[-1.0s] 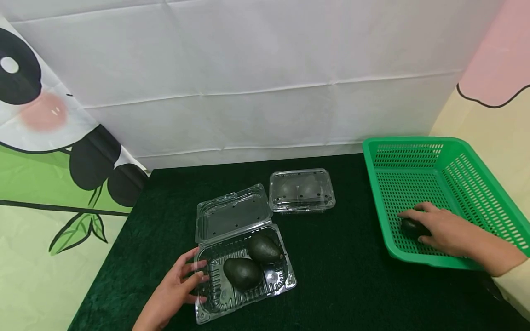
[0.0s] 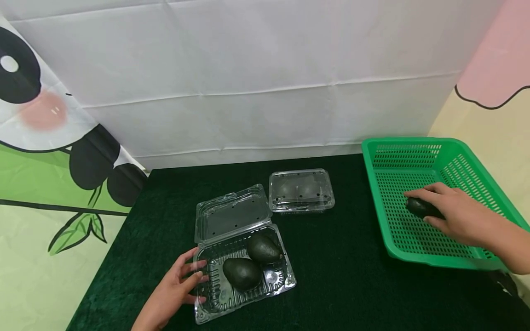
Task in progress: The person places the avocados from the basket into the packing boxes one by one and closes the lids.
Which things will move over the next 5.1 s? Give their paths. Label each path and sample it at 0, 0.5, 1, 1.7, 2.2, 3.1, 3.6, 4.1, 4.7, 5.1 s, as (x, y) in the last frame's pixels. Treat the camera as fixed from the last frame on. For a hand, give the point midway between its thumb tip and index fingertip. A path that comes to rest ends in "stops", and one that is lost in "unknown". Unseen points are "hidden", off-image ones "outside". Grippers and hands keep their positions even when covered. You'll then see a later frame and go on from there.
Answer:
dark green avocado: (422, 207) (415, 199) (393, 193) (344, 195) (302, 205) (275, 212) (245, 228) (228, 246) (229, 256) (224, 263)
right hand: (404, 207) (396, 199) (376, 193) (329, 193) (290, 203) (264, 211) (235, 230) (219, 247) (220, 254) (225, 251)

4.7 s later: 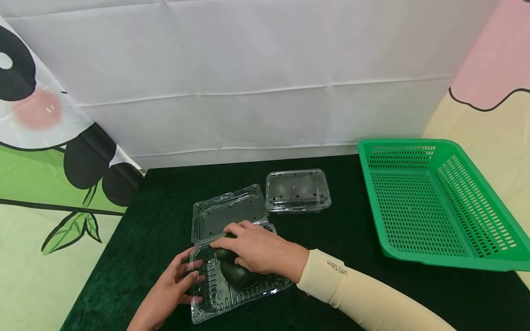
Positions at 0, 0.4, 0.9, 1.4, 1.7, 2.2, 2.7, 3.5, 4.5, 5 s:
dark green avocado: (226, 255) (220, 261) (220, 260) (212, 265) stops
clear plastic clamshell box: (237, 254) (237, 254) (237, 254) (237, 254) (237, 254) (230, 258) (227, 258) (227, 258) (221, 247) (219, 250)
right hand: (216, 253) (221, 250) (225, 248) (226, 245) (231, 240) (234, 231) (233, 228) (235, 221) (234, 216) (240, 209)

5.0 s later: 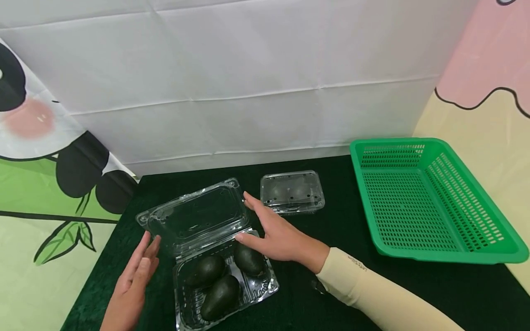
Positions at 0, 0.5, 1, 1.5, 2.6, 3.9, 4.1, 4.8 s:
clear plastic clamshell box: (215, 255) (220, 271) (221, 277) (224, 279) (223, 279) (224, 279) (224, 279) (226, 274)
left hand: (145, 239) (144, 255) (168, 267) (178, 277) (160, 269) (174, 287) (174, 283) (178, 284)
right hand: (235, 212) (243, 229) unknown

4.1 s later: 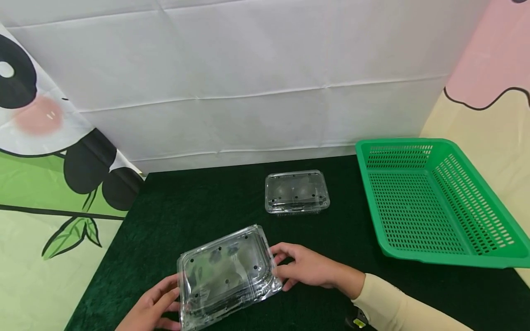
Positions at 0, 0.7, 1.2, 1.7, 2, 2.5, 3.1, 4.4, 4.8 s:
clear plastic clamshell box: (228, 277) (230, 272) (230, 262) (231, 261) (232, 255) (233, 254) stops
left hand: (178, 280) (182, 281) (184, 269) (183, 276) (188, 270) stops
right hand: (263, 259) (264, 257) (265, 254) (264, 252) (265, 247) stops

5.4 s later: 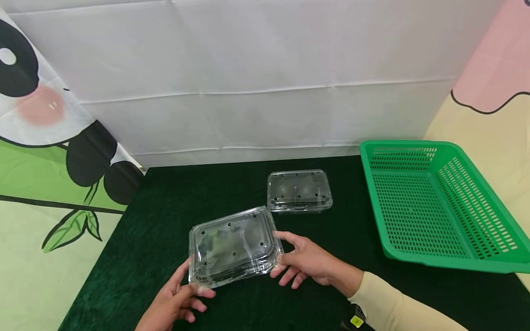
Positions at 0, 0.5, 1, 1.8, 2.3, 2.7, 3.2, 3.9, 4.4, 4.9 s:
clear plastic clamshell box: (235, 247) (234, 248) (234, 248) (233, 249) (229, 248) (217, 245) (217, 245) (223, 245) stops
left hand: (191, 266) (191, 265) (190, 267) (190, 267) (184, 267) (170, 260) (166, 258) (166, 227) (214, 208) unknown
right hand: (268, 244) (268, 244) (267, 245) (266, 246) (264, 246) (252, 248) (258, 247) (291, 219) (321, 192) (351, 173)

